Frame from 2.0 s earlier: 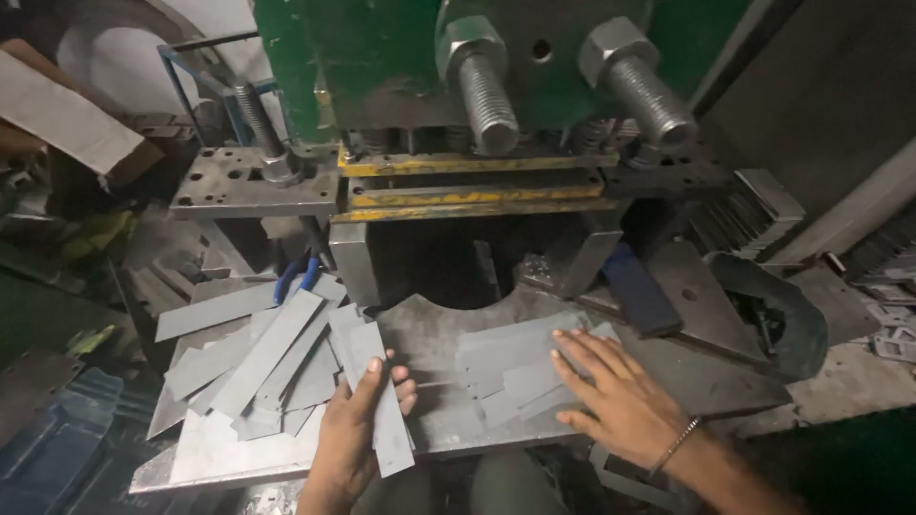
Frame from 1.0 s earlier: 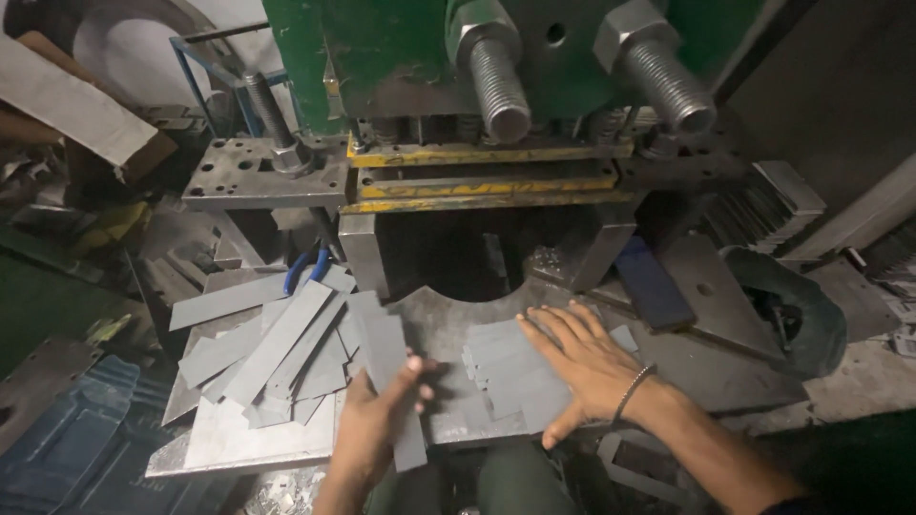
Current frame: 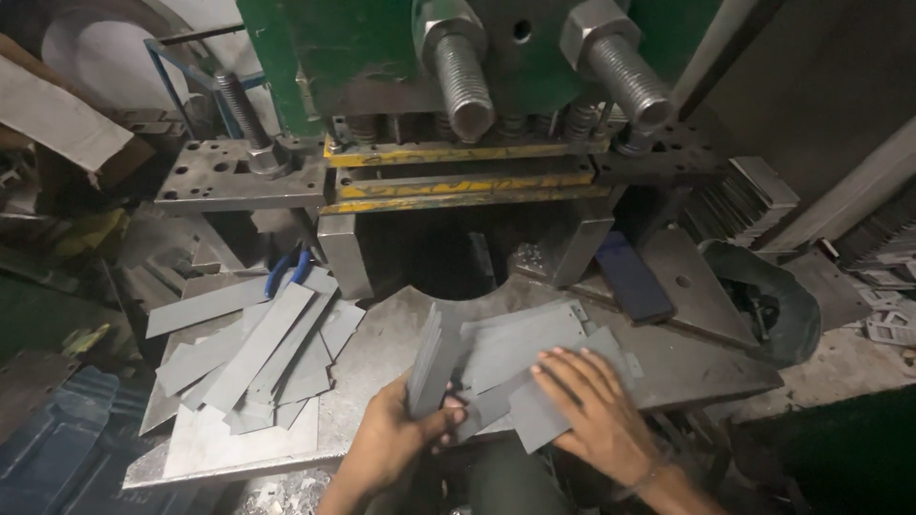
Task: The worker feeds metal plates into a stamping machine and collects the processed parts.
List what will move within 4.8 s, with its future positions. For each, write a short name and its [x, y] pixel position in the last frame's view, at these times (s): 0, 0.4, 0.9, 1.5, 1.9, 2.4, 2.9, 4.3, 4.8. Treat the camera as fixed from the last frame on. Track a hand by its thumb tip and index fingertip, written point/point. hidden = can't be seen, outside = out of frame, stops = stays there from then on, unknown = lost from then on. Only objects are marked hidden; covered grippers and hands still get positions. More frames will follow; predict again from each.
stack of blank metal plates: [435, 360] [436, 364] [360, 376] [329, 381] [347, 383] [347, 398] [344, 392] hidden hidden
bunch of stamped metal plates: [522, 355] [522, 355] [522, 355] [522, 355] [522, 355] [522, 355] [516, 355] [725, 497] [721, 496]
gray metal plate: [565, 392] [572, 402] [612, 309] [423, 373] [363, 370] [354, 405] hidden hidden hidden
left hand: [460, 416]/[452, 394] [458, 415]/[446, 405] [369, 357]/[384, 357] [342, 369]/[360, 363] [317, 369]/[366, 373] [353, 385]/[366, 365] [353, 376]/[363, 363] unknown
right hand: [542, 440]/[536, 369] [530, 424]/[534, 398] [579, 334]/[548, 323] [396, 382]/[398, 378] [368, 413]/[369, 377] [395, 401]/[368, 378] [547, 455]/[502, 318] outside outside

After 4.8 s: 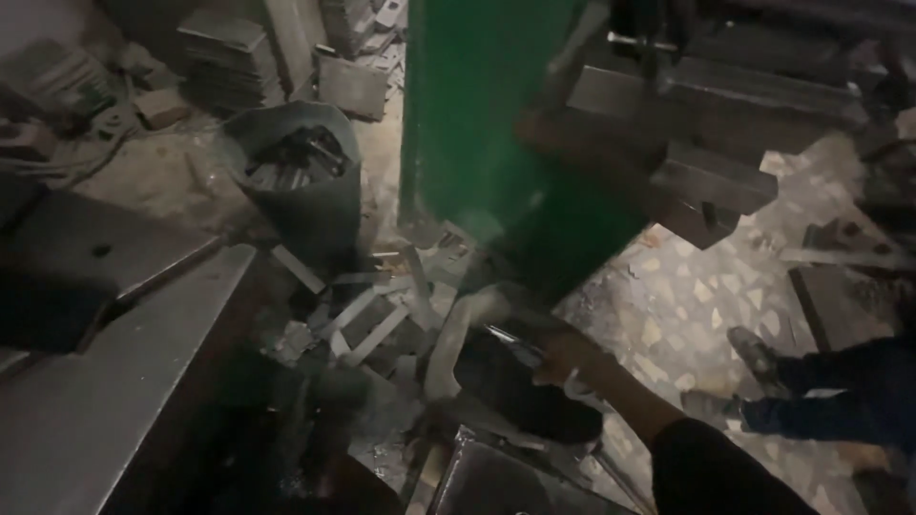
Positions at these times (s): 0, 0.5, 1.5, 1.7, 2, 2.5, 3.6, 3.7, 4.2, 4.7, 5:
gray metal plate: hidden hidden outside outside outside outside hidden hidden [90, 450] outside outside
right hand: [542, 382]/[546, 355] [481, 397]/[476, 377] [87, 273]/[108, 270] [6, 291]/[15, 294] outside/[1, 310] [9, 280]/[25, 280] [25, 273]/[46, 272] [40, 267]/[52, 263] [190, 411]/[189, 413] [60, 385]/[72, 368] [12, 291]/[25, 292]

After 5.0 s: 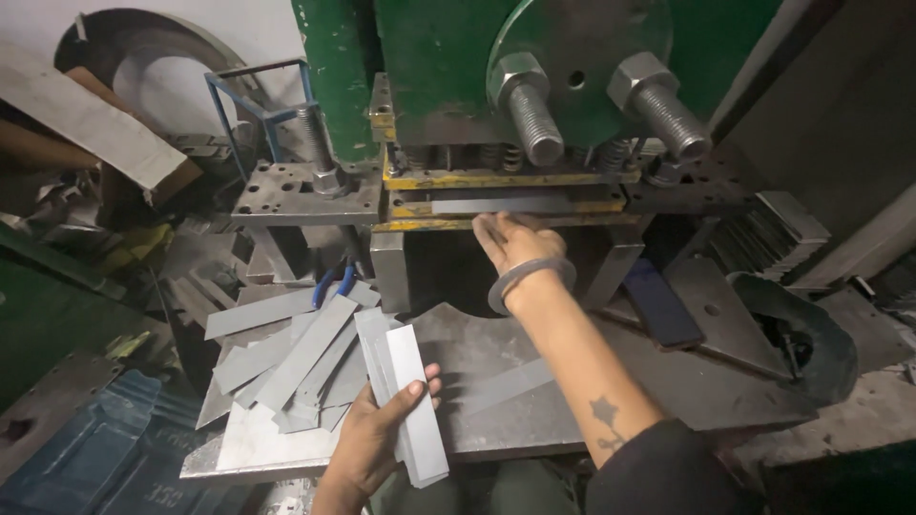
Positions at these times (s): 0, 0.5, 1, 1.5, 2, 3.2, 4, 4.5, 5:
gray metal plate: [501, 206] [501, 202] [512, 262] [524, 332] [523, 368] stops
gray metal plate: hidden hidden hidden hidden [458, 350] [495, 199] [490, 203] [494, 200] [510, 242]
left hand: [419, 386]/[415, 371] [417, 389]/[414, 375] [403, 393]/[407, 365] [400, 377]/[398, 366] [414, 378]/[410, 377] [413, 376]/[410, 375] [410, 378]/[409, 374] [405, 374]/[412, 375] [404, 388]/[410, 367]
right hand: [505, 213]/[505, 216] [515, 210]/[514, 211] [514, 205]/[516, 205] [526, 338]/[523, 334] [463, 361]/[465, 357] [507, 202]/[503, 212] [505, 202]/[507, 243] [515, 206]/[516, 210] [515, 255]/[510, 258]

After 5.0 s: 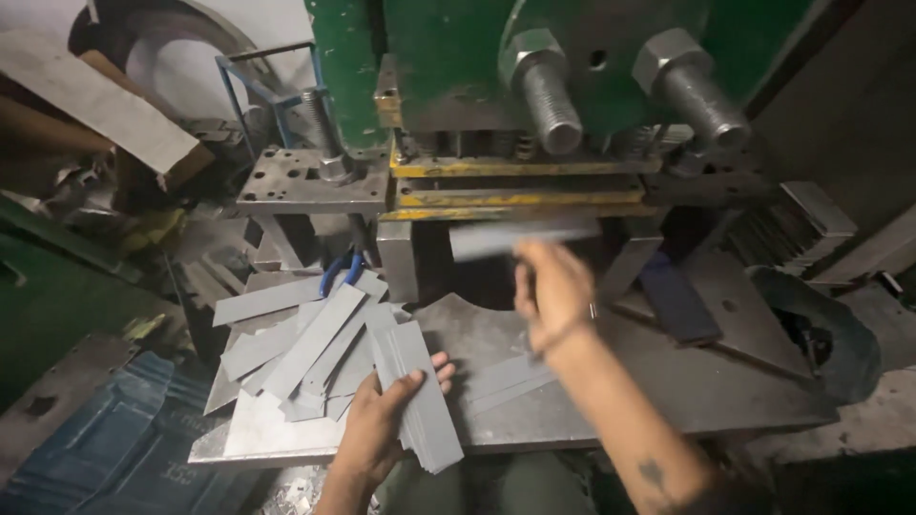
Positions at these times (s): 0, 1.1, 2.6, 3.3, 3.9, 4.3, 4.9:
gray metal plate: [524, 236] [516, 377] [516, 377] hidden hidden hidden hidden
gray metal plate: hidden [510, 202] hidden [534, 362] [525, 383] stops
left hand: [414, 380]/[419, 360] [425, 377]/[421, 372] [423, 387]/[416, 367] [430, 381]/[407, 372] [432, 390]/[403, 381] [445, 379]/[416, 372] [438, 392]/[416, 380]
right hand: [528, 250]/[523, 252] [524, 214]/[524, 212] [523, 206]/[525, 207] [534, 368]/[530, 377] [491, 381]/[488, 392] [731, 346]/[677, 338] [459, 407]/[466, 404]

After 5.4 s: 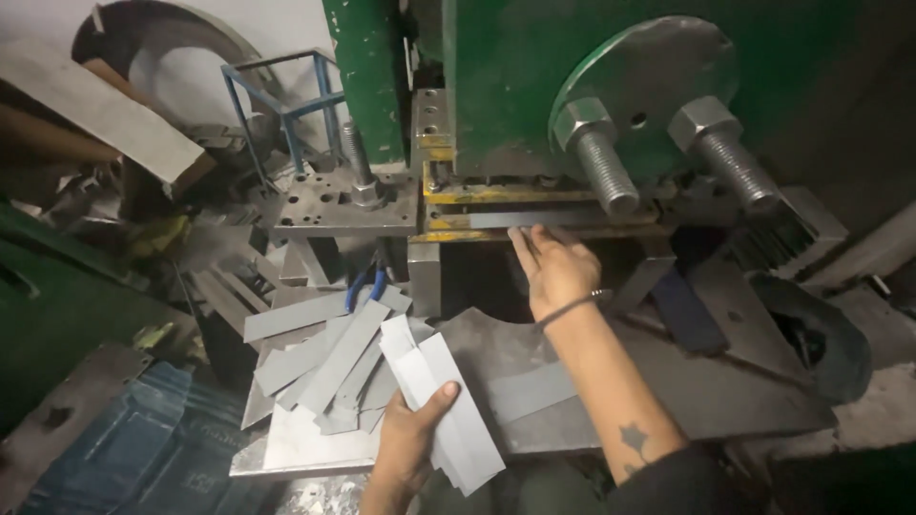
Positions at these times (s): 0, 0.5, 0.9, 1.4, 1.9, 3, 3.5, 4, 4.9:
stack of blank metal plates: [444, 406] [441, 403] [445, 401] [452, 407] [457, 416] [445, 427] [447, 428] [447, 428] [455, 422]
gray metal plate: [527, 219] [527, 206] [568, 413] stops
gray metal plate: hidden hidden hidden hidden hidden [534, 300] [523, 227] [524, 229] [547, 322]
left hand: [451, 389]/[440, 385] [448, 387]/[436, 380] [452, 386]/[440, 382] [457, 392]/[444, 389] [458, 416]/[454, 401] [458, 408]/[455, 399] [460, 409]/[452, 401] [458, 409]/[448, 401] [455, 418]/[445, 400]
right hand: [541, 232]/[545, 230] [542, 221]/[543, 221] [555, 235]/[554, 232] [552, 238]/[555, 237] [560, 241]/[559, 232] [532, 320]/[541, 314] [535, 232]/[536, 236] [545, 231]/[549, 237] [558, 239]/[553, 231]

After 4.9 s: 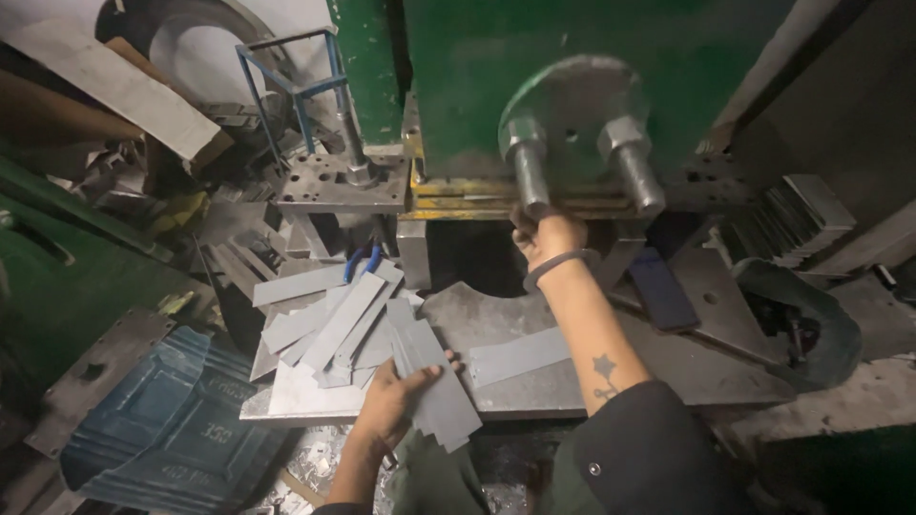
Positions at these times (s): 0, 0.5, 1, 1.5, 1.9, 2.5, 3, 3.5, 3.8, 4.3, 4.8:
gray metal plate: [520, 288] [529, 346] [511, 359] [511, 359] [511, 359] [511, 359] [511, 359] hidden hidden hidden hidden
gray metal plate: hidden hidden [509, 268] [508, 201] [508, 199] [514, 211] [526, 231] [513, 362] stops
gray metal plate: hidden hidden hidden hidden hidden hidden hidden [457, 379] [505, 269] [507, 200] [510, 200]
right hand: [540, 211]/[537, 203] [536, 353]/[534, 360] [513, 281]/[517, 278] [522, 207]/[526, 208] [530, 202]/[532, 211] [531, 218]/[533, 215] [537, 241]/[537, 243] [488, 356]/[491, 361] [510, 284]/[515, 278] [528, 213]/[530, 207] [536, 203]/[534, 221]

